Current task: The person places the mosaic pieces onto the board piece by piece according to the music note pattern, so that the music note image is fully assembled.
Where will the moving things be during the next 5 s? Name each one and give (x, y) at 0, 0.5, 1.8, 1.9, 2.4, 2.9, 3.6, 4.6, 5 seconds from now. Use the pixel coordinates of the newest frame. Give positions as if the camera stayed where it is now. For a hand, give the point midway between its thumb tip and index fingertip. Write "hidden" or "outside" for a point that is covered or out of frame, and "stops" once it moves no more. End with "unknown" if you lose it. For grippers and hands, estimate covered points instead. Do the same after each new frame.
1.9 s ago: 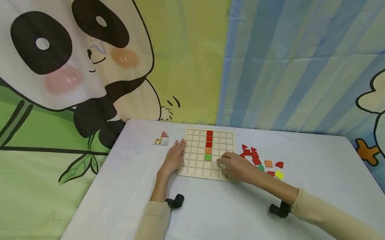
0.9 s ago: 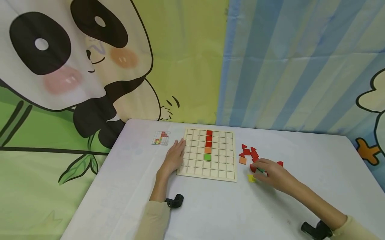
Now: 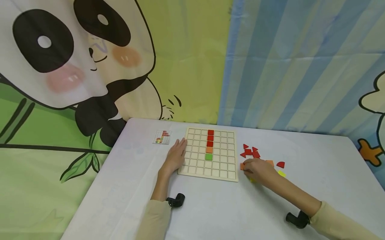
orange square tile: (242, 167) (232, 168) (207, 162) stops
right hand: (243, 174) (230, 172) (207, 167) (207, 167) (207, 167) (208, 168) (222, 173) (281, 165) (284, 164)

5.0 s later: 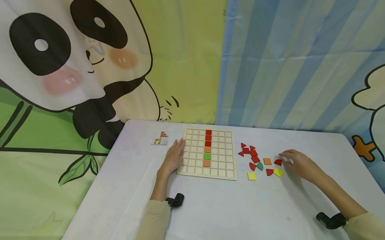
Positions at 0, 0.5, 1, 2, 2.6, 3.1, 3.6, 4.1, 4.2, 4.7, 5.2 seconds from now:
red quarter-circle tile: (279, 162) (278, 162) (278, 161) (256, 157) (219, 165) (208, 167) (207, 171) stops
right hand: (281, 162) (278, 163) (278, 164) (255, 161) (218, 167) (206, 170) (205, 172) (202, 172) (202, 172) (204, 174) (205, 175)

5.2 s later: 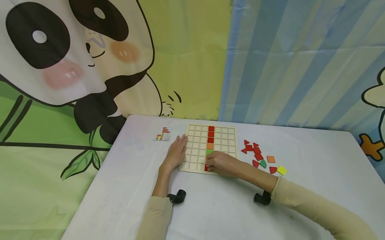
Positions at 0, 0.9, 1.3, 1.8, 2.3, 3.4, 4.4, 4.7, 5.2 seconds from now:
red triangle tile: (256, 145) (256, 145) (256, 145) (256, 145) (256, 145) (255, 136) (219, 129) stops
right hand: (207, 172) (206, 171) (207, 172) (228, 188) (251, 163) (251, 140) (217, 129) stops

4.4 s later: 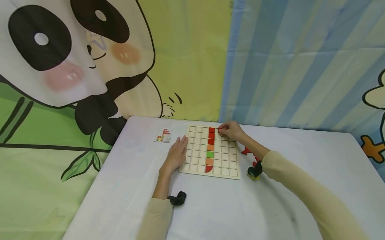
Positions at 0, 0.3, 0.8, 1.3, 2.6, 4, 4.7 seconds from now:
red square tile: (257, 152) (257, 152) (257, 152) (257, 152) (257, 152) (258, 144) (237, 143)
right hand: (217, 131) (216, 131) (215, 131) (215, 131) (274, 177) (256, 148) (235, 145)

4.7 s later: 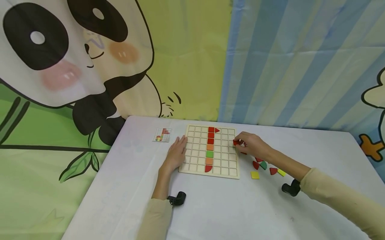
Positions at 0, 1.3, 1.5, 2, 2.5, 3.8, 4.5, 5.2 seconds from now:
red square tile: (236, 143) (217, 138) stops
red square tile: (259, 159) (259, 159) (259, 159) (259, 159) (259, 159) (249, 143) (217, 144) (217, 141)
right hand: (235, 145) (216, 139) (215, 138) (217, 139) (251, 161) (243, 147) (215, 146) (215, 144)

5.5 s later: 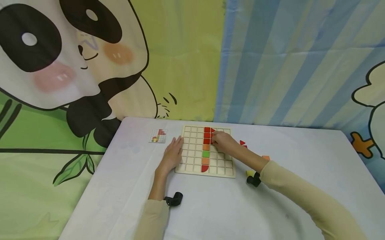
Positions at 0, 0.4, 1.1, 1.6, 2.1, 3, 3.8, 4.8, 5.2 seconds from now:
yellow square tile: (277, 169) (277, 169) (277, 169) (277, 169) (278, 163) (195, 168) stops
right hand: (212, 145) (226, 148) (272, 165) (275, 168) (276, 168) (195, 172) (197, 172) (245, 182) (248, 182)

